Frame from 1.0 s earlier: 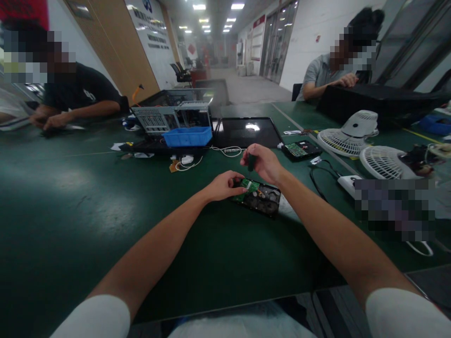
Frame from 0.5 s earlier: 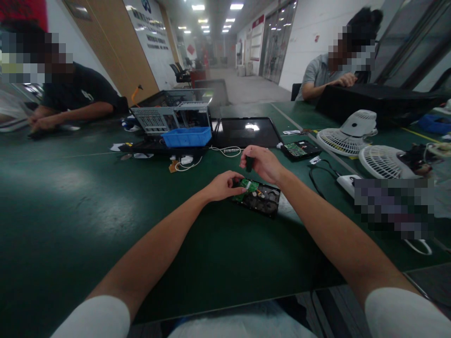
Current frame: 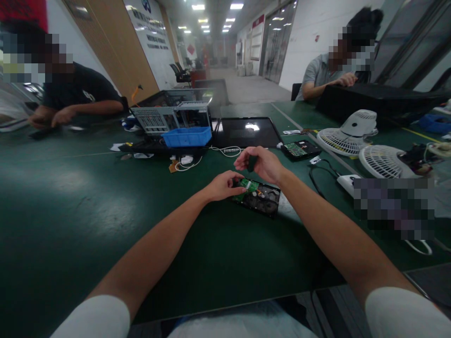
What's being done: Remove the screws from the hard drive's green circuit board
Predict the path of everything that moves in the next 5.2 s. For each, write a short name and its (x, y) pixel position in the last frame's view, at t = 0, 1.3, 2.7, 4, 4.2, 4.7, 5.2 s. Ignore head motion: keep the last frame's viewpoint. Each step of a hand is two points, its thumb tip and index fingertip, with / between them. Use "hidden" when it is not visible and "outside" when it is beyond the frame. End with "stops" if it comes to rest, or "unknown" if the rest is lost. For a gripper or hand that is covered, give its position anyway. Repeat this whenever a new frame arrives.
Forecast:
right hand: (248, 151)/(241, 160) (249, 149)/(252, 161) (248, 150)/(246, 151) (246, 144)/(239, 156) (247, 144)/(240, 156) (245, 146)/(238, 156) (245, 146)/(242, 158)

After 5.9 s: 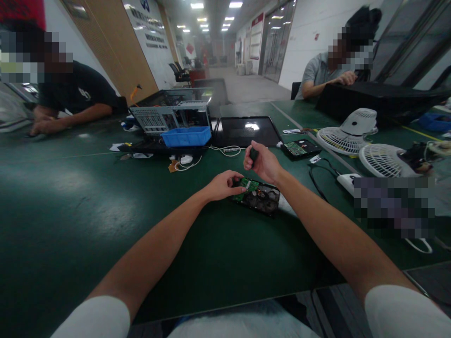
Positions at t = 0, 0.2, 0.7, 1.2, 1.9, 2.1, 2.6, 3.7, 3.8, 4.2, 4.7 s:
left hand: (245, 190)/(243, 178) (245, 190)/(243, 178) (245, 190)/(243, 177) (245, 190)/(244, 178) (245, 190)/(244, 178) (245, 190)/(244, 178) (245, 190)/(244, 178) (246, 190)/(244, 178) (246, 190)/(244, 177) (241, 188)/(237, 171) (249, 209)/(243, 188)
right hand: (252, 140)/(249, 153) (254, 139)/(249, 154) (250, 147)/(249, 153) (253, 145)/(248, 155) (253, 147)/(249, 156) (251, 149)/(250, 156) (251, 145)/(246, 154) (250, 149)/(245, 159) stops

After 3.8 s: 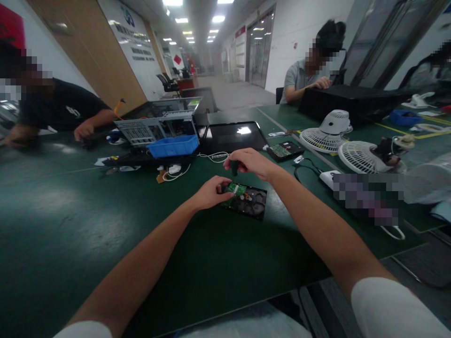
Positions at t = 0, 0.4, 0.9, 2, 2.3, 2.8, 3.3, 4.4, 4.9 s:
left hand: (233, 195)/(231, 182) (228, 193)/(223, 177) (235, 213)/(230, 193) (232, 211)/(227, 199) stops

